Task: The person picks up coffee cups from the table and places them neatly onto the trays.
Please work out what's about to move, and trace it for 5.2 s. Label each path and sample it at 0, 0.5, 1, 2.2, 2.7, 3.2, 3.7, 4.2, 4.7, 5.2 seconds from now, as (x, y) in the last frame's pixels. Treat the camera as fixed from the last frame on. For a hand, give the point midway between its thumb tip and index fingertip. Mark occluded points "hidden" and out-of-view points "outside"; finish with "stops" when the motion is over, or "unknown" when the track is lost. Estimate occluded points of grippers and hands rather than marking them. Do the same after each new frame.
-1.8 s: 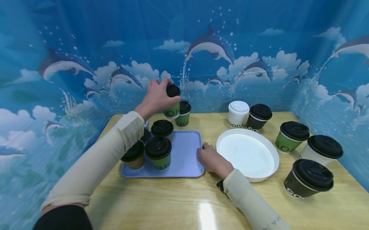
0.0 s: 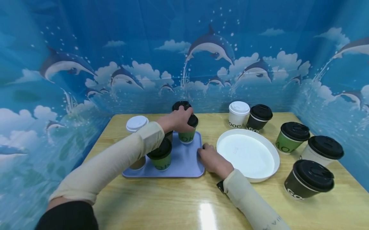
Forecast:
small green cup with black lid: (181, 107) (181, 107) (181, 107) (182, 111) (181, 111) (179, 112) (175, 114) (178, 107) (186, 97) (187, 111)
left hand: (194, 121) (193, 123) (193, 120) (185, 103) (186, 105) (186, 107) (181, 107) (178, 94) (183, 86) (187, 98)

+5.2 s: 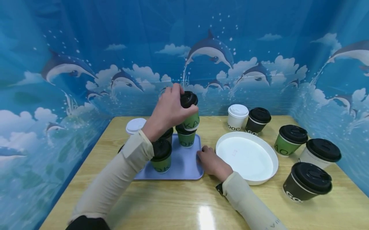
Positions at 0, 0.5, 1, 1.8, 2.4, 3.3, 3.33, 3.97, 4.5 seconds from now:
small green cup with black lid: (190, 111) (189, 128) (192, 146) (190, 161) (191, 158) stops
left hand: (187, 100) (189, 118) (192, 137) (191, 153) (191, 150) stops

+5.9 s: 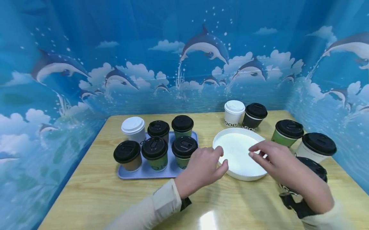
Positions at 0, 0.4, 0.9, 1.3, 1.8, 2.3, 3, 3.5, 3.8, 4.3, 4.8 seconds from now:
black cup with black lid: (306, 174) (306, 174) (298, 177) (297, 175) (300, 171) (291, 162) (269, 152) (251, 140) (246, 138) (242, 134) (240, 132)
right hand: (248, 155) (302, 159) (293, 161) (290, 159) (294, 155) (286, 147) (264, 137) (245, 128) (241, 125) (238, 121) (236, 119)

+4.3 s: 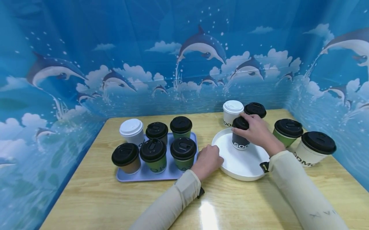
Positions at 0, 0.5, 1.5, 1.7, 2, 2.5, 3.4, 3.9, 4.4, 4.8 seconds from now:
white cup with white lid: (232, 112) (232, 112) (232, 112) (232, 112) (232, 112) (229, 114) (228, 115) (224, 110) (217, 109) (215, 108)
right hand: (236, 121) (234, 119) (234, 114) (233, 107) (232, 101) (227, 105) (228, 113) (223, 103) (216, 103) (215, 101)

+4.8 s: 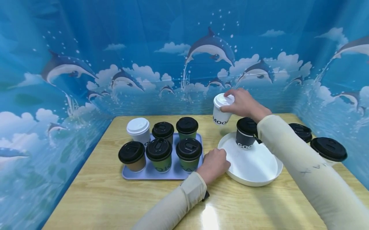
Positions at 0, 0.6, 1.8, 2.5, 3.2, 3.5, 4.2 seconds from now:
white cup with white lid: (223, 109) (223, 119) (230, 133) (231, 141) stops
right hand: (222, 103) (222, 111) (229, 126) (229, 134) stops

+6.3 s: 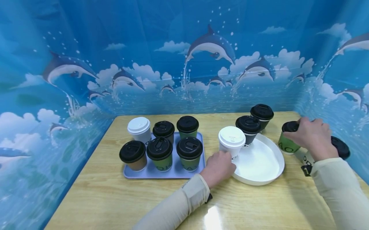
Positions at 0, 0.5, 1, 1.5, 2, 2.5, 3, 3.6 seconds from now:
large green cup with black lid: (291, 137) (287, 133) (284, 128) (278, 127) (273, 131) (271, 135) (271, 140) (272, 142)
right hand: (293, 127) (290, 124) (288, 119) (282, 118) (277, 121) (273, 125) (271, 130) (272, 133)

